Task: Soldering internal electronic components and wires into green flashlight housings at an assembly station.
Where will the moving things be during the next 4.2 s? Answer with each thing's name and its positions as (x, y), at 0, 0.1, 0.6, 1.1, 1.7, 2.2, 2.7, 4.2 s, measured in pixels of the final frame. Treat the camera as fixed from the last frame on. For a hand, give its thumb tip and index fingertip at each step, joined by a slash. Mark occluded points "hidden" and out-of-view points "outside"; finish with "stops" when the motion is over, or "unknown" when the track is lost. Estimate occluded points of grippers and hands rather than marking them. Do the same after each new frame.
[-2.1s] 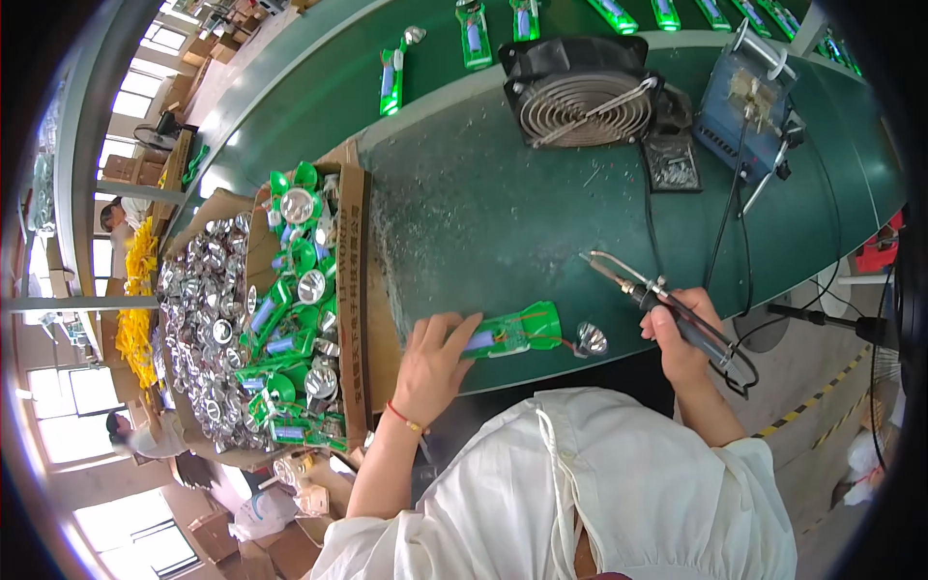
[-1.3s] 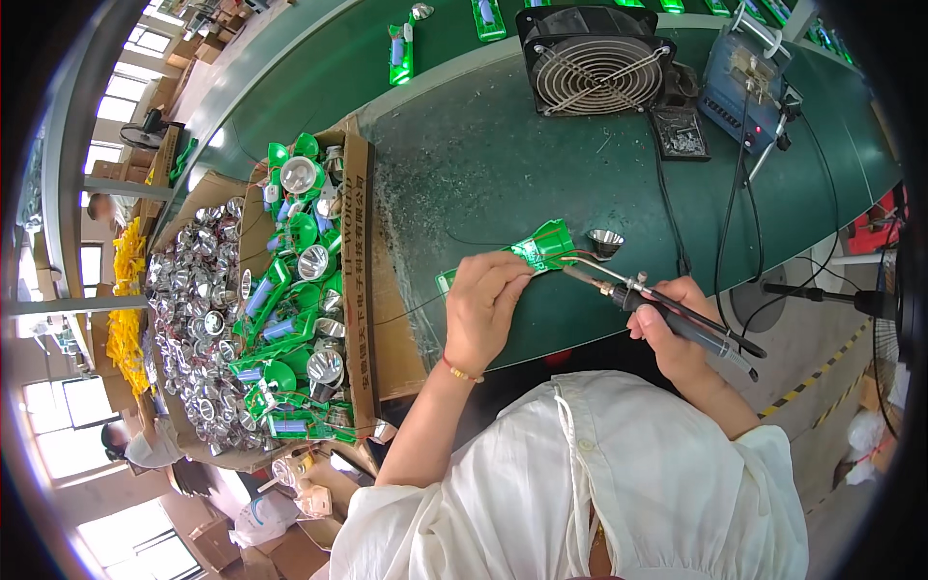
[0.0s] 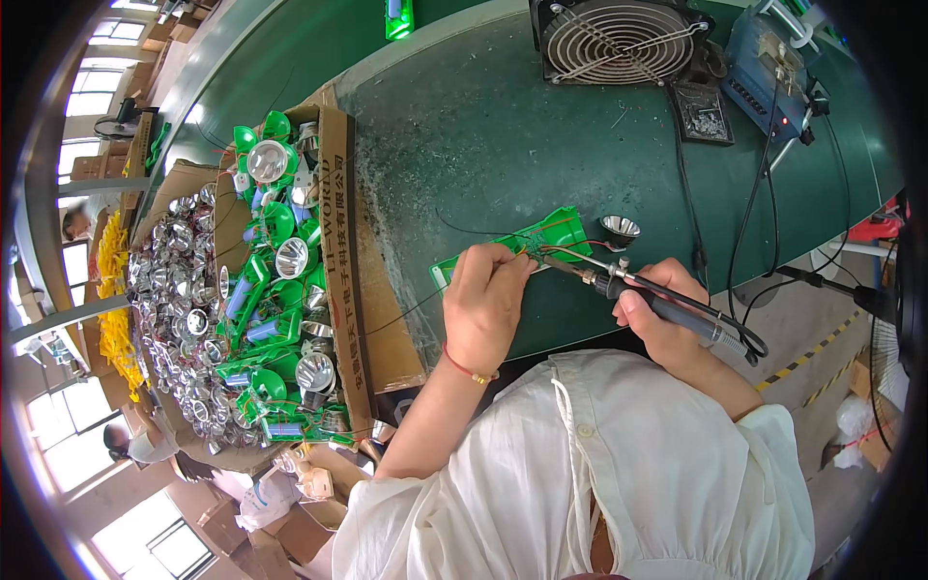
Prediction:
soldering iron with solder feeder: (632, 293) (632, 295) (644, 294) (663, 290) (650, 297) (644, 298) (651, 298) (693, 215)
right hand: (622, 293)/(634, 285) (624, 294)/(635, 286) (637, 296)/(644, 284) (660, 291)/(665, 281) (643, 301)/(655, 291) (637, 301)/(650, 292) (637, 303)/(651, 295) (690, 208)/(695, 209)

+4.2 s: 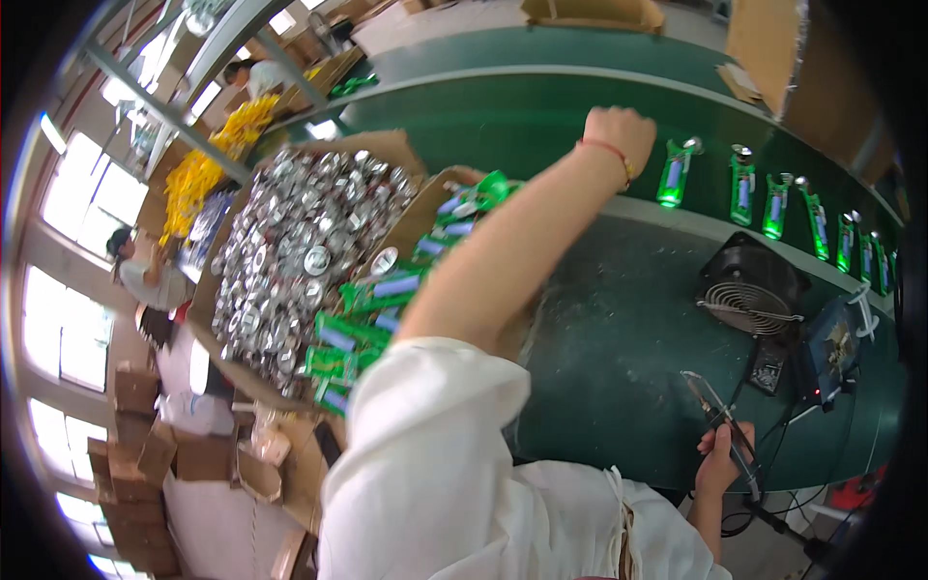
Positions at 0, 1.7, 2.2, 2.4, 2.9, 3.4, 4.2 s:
soldering iron with solder feeder: (725, 428) (735, 478) (722, 486) (709, 485) (683, 493) (667, 493) (655, 487)
green flashlight housing with reflector: hidden (644, 387) (607, 412) stops
left hand: (633, 150)/(628, 135) (599, 412)/(630, 362) (577, 426)/(595, 406) (572, 449)/(582, 453) (556, 428)/(568, 428) (538, 430)/(551, 428) (601, 425)/(605, 422)
right hand: (726, 422)/(727, 425) (736, 475)/(737, 474) (724, 484)/(728, 480) (710, 486)/(714, 482) (681, 495)/(691, 489) (663, 494)/(672, 491) (651, 489)/(660, 485)

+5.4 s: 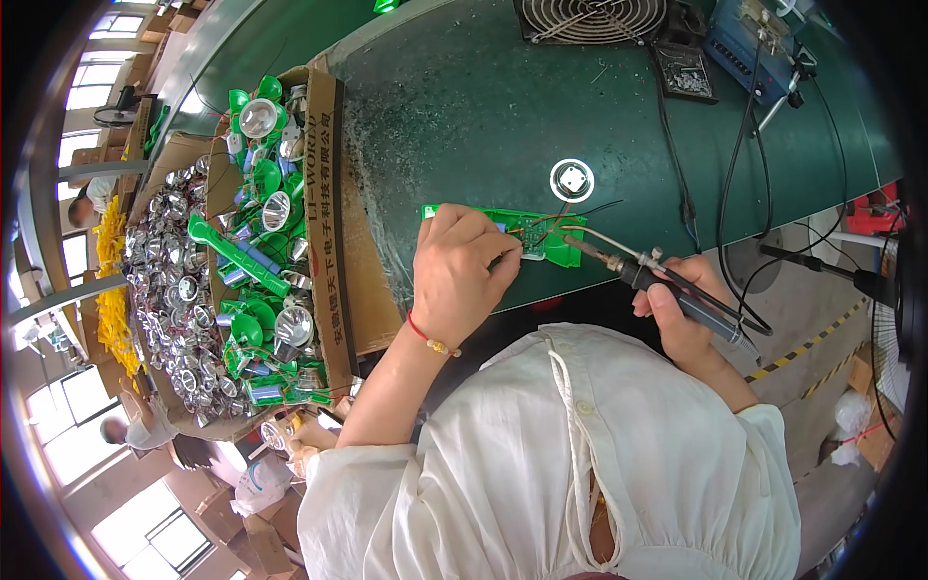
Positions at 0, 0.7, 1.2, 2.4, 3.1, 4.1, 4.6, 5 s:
soldering iron with solder feeder: (652, 283) (700, 209) (693, 183) (749, 268) (692, 274) (657, 274) (655, 280) (690, 263)
green flashlight housing with reflector: (505, 231) outside hidden outside stops
green flashlight housing with reflector: (239, 258) (239, 258) (239, 258) (522, 229) (524, 216) stops
left hand: (509, 249)/(513, 242) (386, 33)/(356, 23) outside (499, 234)/(509, 198) (471, 239)/(476, 226) (537, 236)/(539, 229) stops
right hand: (651, 285)/(661, 272) (694, 202)/(697, 201) (701, 179)/(704, 181) (751, 266)/(751, 259) (684, 272)/(692, 263) (651, 280)/(661, 270) (647, 283)/(658, 273) (689, 263)/(696, 251)

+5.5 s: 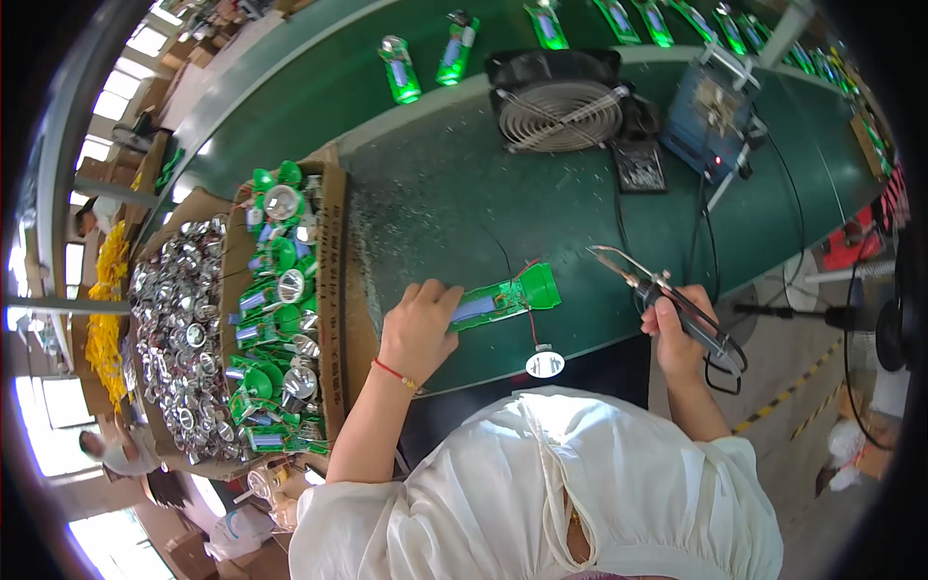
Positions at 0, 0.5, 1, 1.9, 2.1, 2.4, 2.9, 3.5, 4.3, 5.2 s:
soldering iron with solder feeder: (664, 302) (663, 281) (635, 257) (638, 308) (635, 311) (656, 307) (685, 324) (664, 300) (605, 291) (587, 283)
green flashlight housing with reflector: (496, 302) (359, 77) (370, 89) stops
green flashlight housing with reflector: hidden hidden hidden (261, 353) (259, 349) (218, 326) (461, 232) (480, 244) (487, 244) (489, 245)
green flashlight housing with reflector: hidden hidden hidden hidden hidden (221, 338) (466, 246) (470, 335) stops
left hand: (443, 324)/(452, 285) (361, 87)/(357, 91) (232, 235)/(243, 198) (266, 375)/(255, 337) (266, 369)/(254, 333) (241, 346)/(227, 311) (468, 247)/(478, 208) (469, 280)/(468, 256) (495, 256)/(495, 248) (491, 251)/(487, 248)
right hand: (660, 296)/(665, 293) (659, 274)/(665, 277) (636, 257)/(638, 256) (637, 307)/(638, 301) (637, 310)/(638, 304) (653, 309)/(656, 303) (684, 320)/(685, 318) (661, 298)/(663, 295) (592, 289)/(602, 284) (577, 281)/(585, 278)

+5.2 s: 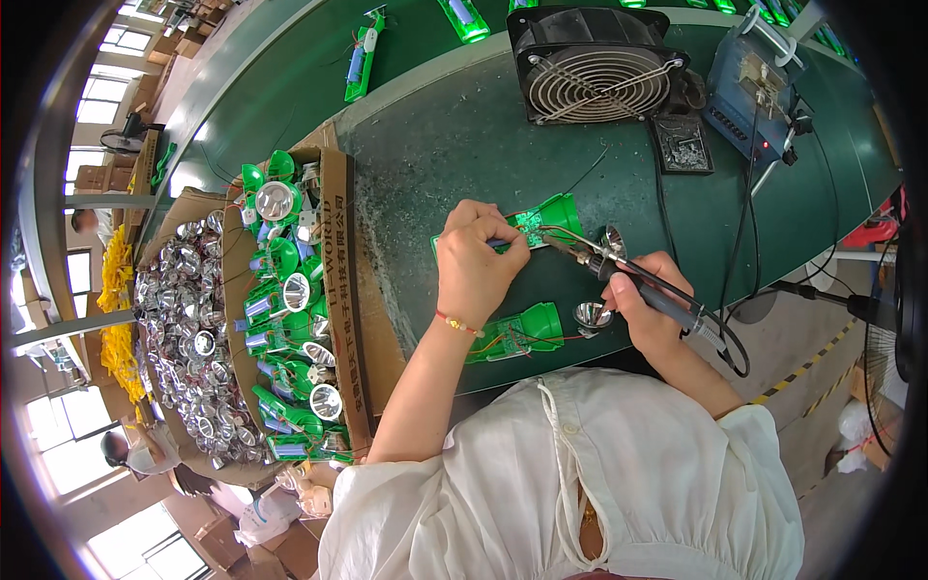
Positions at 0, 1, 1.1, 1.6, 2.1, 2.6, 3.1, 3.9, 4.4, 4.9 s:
soldering iron with solder feeder: (626, 275) (678, 295) (685, 291) (672, 294) (671, 290) (668, 293) (640, 278) (632, 280) (670, 276) (692, 255)
green flashlight housing with reflector: (515, 229) (506, 231) (506, 231) (506, 231) (506, 231) (506, 231) (510, 230) (510, 234) (512, 233) (406, 124)
left hand: (517, 237)/(513, 233) (478, 238)/(479, 219) (436, 276)/(448, 252) (448, 304)/(452, 296) (434, 304)/(441, 300) (449, 280)/(450, 276) (514, 240)/(515, 233) (517, 251)/(521, 244) (511, 249)/(516, 240) (405, 170)/(382, 149)
right hand: (616, 274)/(624, 269) (671, 292)/(675, 285) (677, 291)/(681, 284) (669, 292)/(673, 285) (665, 291)/(670, 283) (662, 292)/(667, 283) (630, 278)/(638, 268) (627, 277)/(635, 269) (664, 271)/(669, 266) (685, 248)/(689, 248)

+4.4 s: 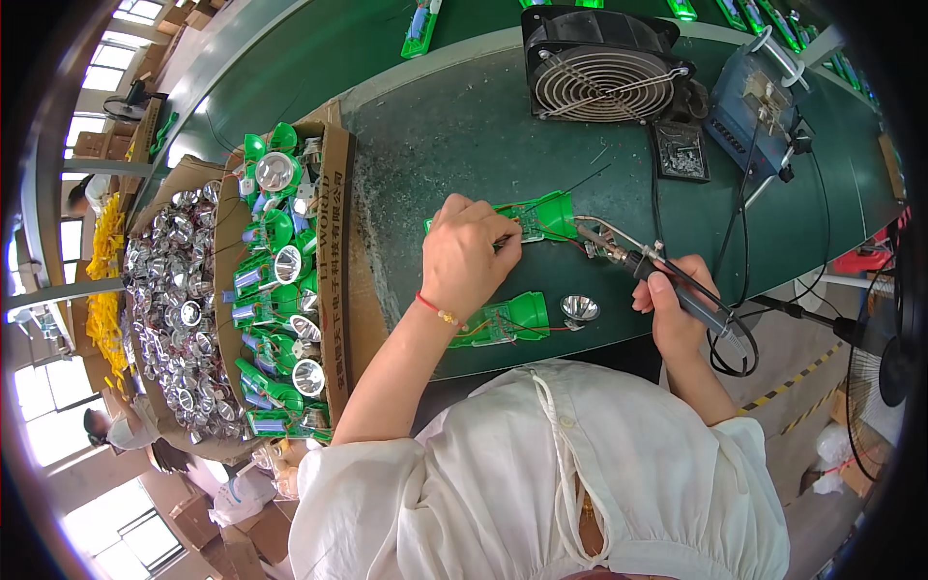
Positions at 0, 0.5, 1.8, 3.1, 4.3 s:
soldering iron with solder feeder: (660, 275) (682, 259) (690, 299) (681, 336) (585, 368)
green flashlight housing with reflector: (508, 222) (414, 108) (390, 39) (390, 39) hidden
purple battery with wires: hidden hidden (233, 300) (446, 350) hidden
left hand: (506, 237)/(511, 228) (408, 153)/(387, 130) (225, 281)/(221, 281) (386, 415)/(357, 417) (483, 322)/(483, 324)
right hand: (654, 271)/(659, 267) (676, 251)/(680, 251) (687, 292)/(688, 287) (673, 334)/(679, 325) (577, 370)/(589, 358)

